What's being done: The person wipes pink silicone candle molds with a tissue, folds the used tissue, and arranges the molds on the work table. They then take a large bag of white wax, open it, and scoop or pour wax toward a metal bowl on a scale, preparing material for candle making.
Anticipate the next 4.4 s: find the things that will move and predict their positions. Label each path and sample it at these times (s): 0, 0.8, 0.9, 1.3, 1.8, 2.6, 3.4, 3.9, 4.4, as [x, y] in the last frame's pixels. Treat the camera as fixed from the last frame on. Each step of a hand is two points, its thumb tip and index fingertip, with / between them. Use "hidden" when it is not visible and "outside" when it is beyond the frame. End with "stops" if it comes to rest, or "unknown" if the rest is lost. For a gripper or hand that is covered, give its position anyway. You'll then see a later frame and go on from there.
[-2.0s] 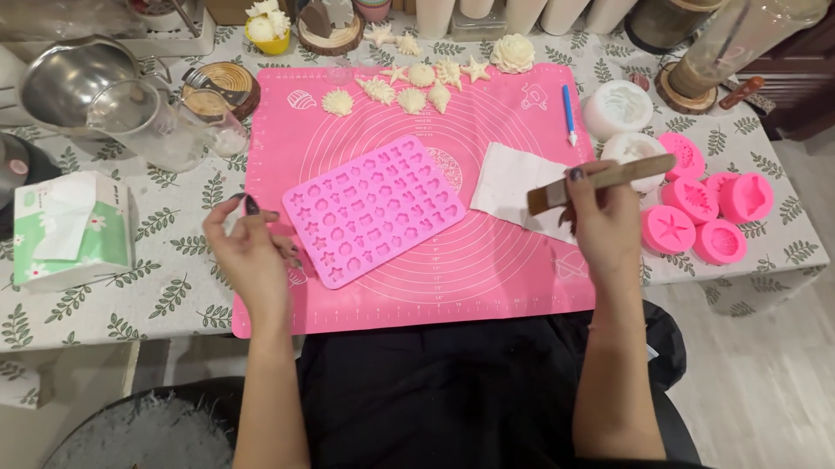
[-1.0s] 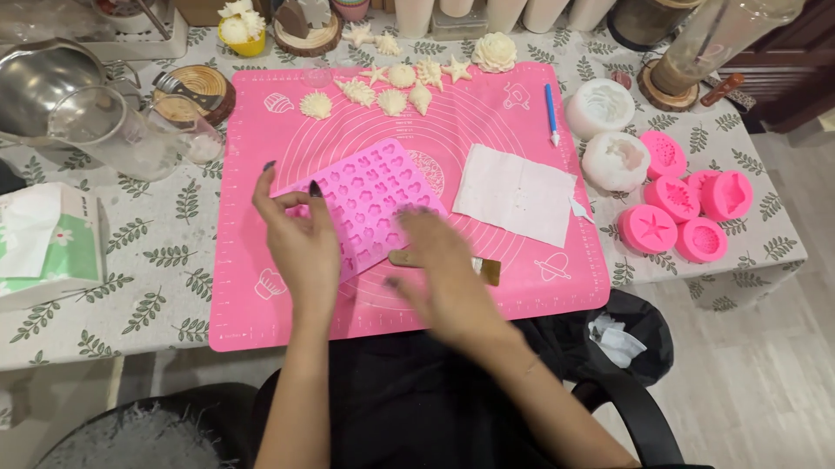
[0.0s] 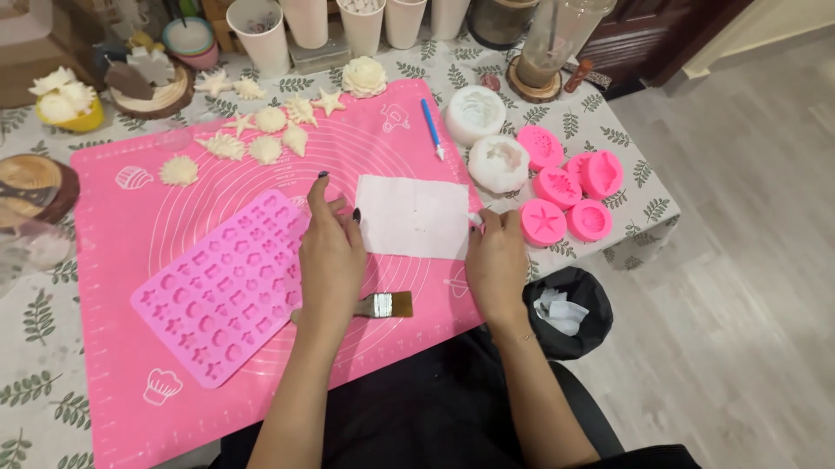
blue craft tool: [432, 128] [425, 107] [417, 114] [410, 164] [391, 186] [227, 177] outside hidden hidden
small white tissue scrap: [475, 219] [496, 197] [495, 180] [476, 137] [423, 146] hidden hidden hidden hidden
left hand: [347, 216]/[322, 180] [427, 133]/[406, 99] [427, 143]/[405, 111] [407, 193]/[404, 172] [375, 226]/[378, 204] [231, 218]/[231, 208] [172, 208]/[146, 197] [136, 220]/[118, 204] [187, 341]/[134, 320]
right hand: [475, 230]/[484, 211] [497, 214]/[492, 196] [490, 198]/[490, 182] [480, 147]/[476, 135] [434, 156]/[424, 148] [298, 140]/[290, 141] outside outside [342, 220]/[345, 206]

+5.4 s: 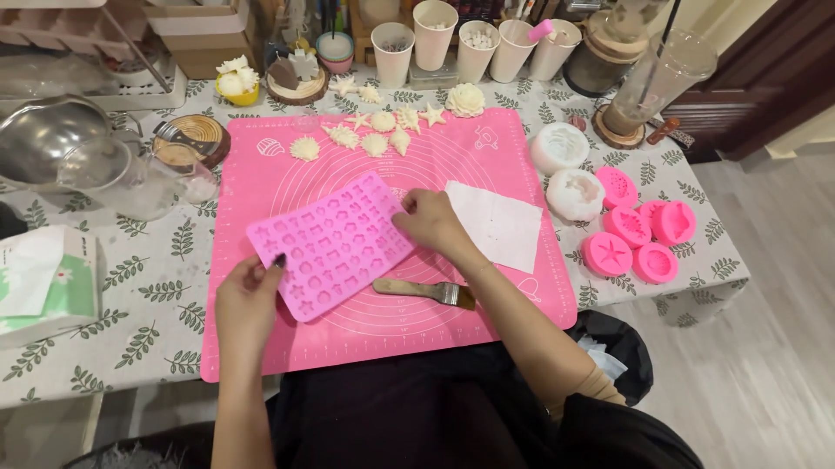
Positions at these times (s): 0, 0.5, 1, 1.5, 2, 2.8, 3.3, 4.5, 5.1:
rectangular pink multi-cavity silicone mold: [334, 244] [342, 222] [388, 204] [381, 211] [301, 195] [334, 223] stops
left hand: [279, 266]/[274, 259] [297, 221]/[312, 220] [336, 241]/[329, 214] [331, 222]/[325, 191] [256, 222]/[244, 183] [442, 212]/[417, 187] [513, 230]/[502, 202] [491, 232]/[474, 220] [488, 232]/[492, 223]
right hand: [400, 222]/[409, 220] [372, 209]/[368, 204] [469, 180]/[464, 166] [508, 210]/[489, 202] [532, 247]/[543, 239] [533, 257]/[538, 238] [542, 254]/[539, 231] [517, 244]/[535, 228] [533, 234]/[523, 222]

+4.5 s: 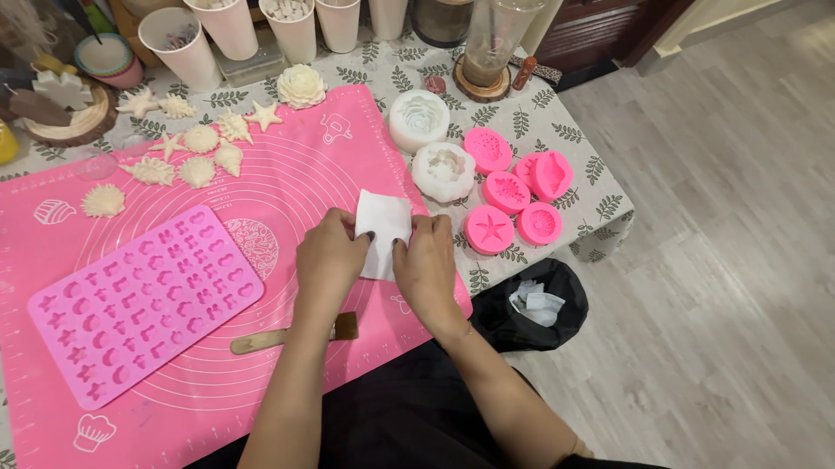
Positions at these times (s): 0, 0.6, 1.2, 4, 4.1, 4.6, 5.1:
wooden-handled flat brush: [287, 336] [287, 336] [287, 336] [287, 336] [287, 336] [300, 332] [348, 257]
rectangular pink multi-cavity silicone mold: [146, 305] [146, 305] [146, 305] [146, 305] [146, 305] [146, 305] [166, 293]
white tissue sheet: [384, 234] [386, 232] [474, 238] [497, 318] [552, 318] stops
left hand: [368, 236]/[348, 226] [359, 241]/[366, 226] [472, 236]/[458, 203] unknown
right hand: [398, 242]/[415, 219] [407, 231]/[397, 217] [510, 244]/[493, 235] [512, 321]/[508, 312] [542, 302]/[532, 317] [296, 337]/[293, 304] [320, 265]/[325, 244]

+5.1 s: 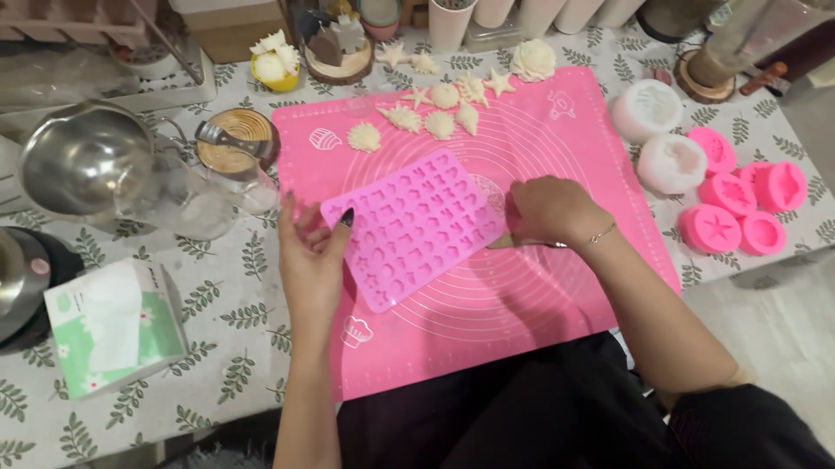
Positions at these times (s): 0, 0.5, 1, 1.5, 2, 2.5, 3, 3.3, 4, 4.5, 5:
wooden-handled flat brush: [538, 240] [553, 249] stops
rectangular pink multi-cavity silicone mold: [412, 228] [435, 225] [449, 195] [474, 196] [657, 232] outside outside outside outside outside outside
round pink silicone mold with deep cavity: [781, 185] [781, 185] [781, 185] [781, 185] [781, 185] [781, 185] [781, 185] [824, 178] outside [832, 152] [824, 155]
oval pink silicone shell mold: [751, 180] [751, 180] [751, 180] [751, 180] [751, 180] [751, 180] [751, 180] [751, 180] outside [834, 162] outside
small red-orange tube: [763, 78] [763, 78] [763, 78] [763, 78] [763, 78] [763, 78] [763, 78] [763, 78] [763, 78] [763, 78] [789, 92]
left hand: [347, 220]/[298, 192] [367, 203]/[369, 176] [387, 181]/[386, 160] [389, 192]/[371, 166] [583, 200]/[576, 179] outside outside outside outside [796, 181]/outside [786, 188]/outside
right hand: [519, 240]/[523, 222] [487, 179]/[485, 188] [508, 152]/[502, 150] [552, 155]/[540, 145] [740, 214]/[728, 205] outside outside outside outside outside [789, 98]/[809, 87]

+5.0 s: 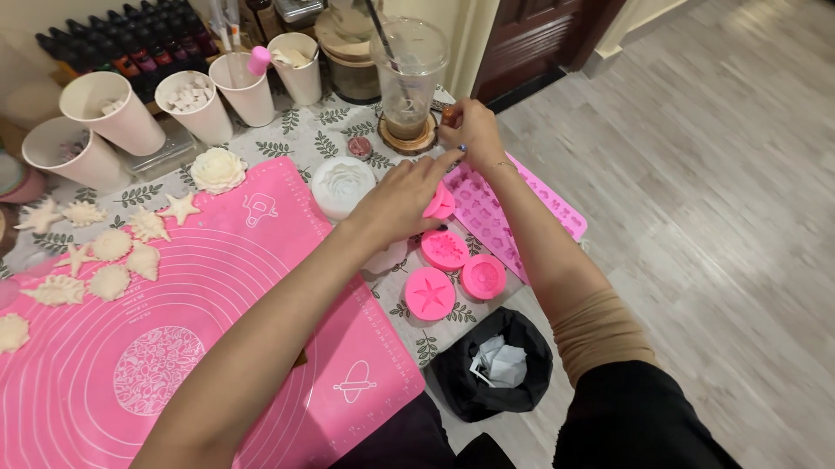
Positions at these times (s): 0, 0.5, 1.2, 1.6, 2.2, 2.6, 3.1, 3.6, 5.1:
round pink silicone mold with deep cavity: [433, 199] [432, 202] [430, 206] [425, 206] [435, 167] [387, 271] [377, 323] [387, 324] [387, 324]
oval pink silicone shell mold: [444, 203] [443, 205] [441, 208] [436, 204] [459, 176] [485, 235] [477, 332] [387, 399] [315, 395]
small red-orange tube: [449, 119] [447, 95] hidden hidden hidden hidden hidden hidden hidden
left hand: [439, 229]/[457, 151] [440, 230]/[454, 150] [441, 234]/[446, 156] [438, 232]/[439, 153] [458, 199]/[446, 115] [420, 319]/[401, 240] [400, 369]/[387, 287] [178, 405]/[140, 376] outside
right hand: [442, 128]/[453, 114] [441, 107]/[444, 90] [425, 79]/[429, 63] [424, 83]/[422, 66] [473, 172]/[460, 169] [520, 227]/[508, 219] [512, 323]/[495, 313] [422, 376]/[406, 364] outside

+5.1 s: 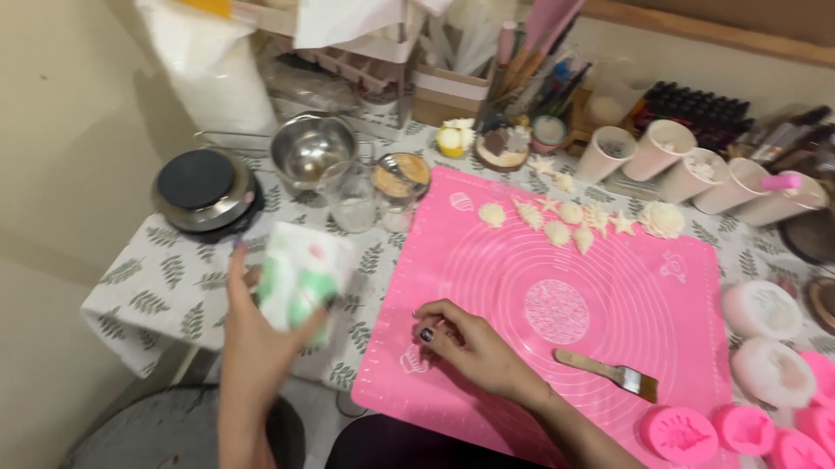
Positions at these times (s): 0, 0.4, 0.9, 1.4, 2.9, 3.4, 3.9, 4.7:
green and white tissue pack: [305, 280] [517, 355] [800, 257] [692, 324] [302, 81] [314, 77] [322, 84] hidden
left hand: [329, 312]/[245, 249] [501, 403]/[493, 283] [530, 350]/[518, 258] [672, 389]/[666, 274] [318, 94]/[260, 54] [315, 91]/[300, 40] [351, 78]/[311, 25] [395, 92]/[353, 45]
right hand: [430, 340]/[419, 317] [552, 334]/[531, 297] outside [764, 305]/[735, 285] [678, 333]/[660, 312] [664, 334]/[651, 318] [666, 336]/[654, 321] [647, 344]/[636, 329]

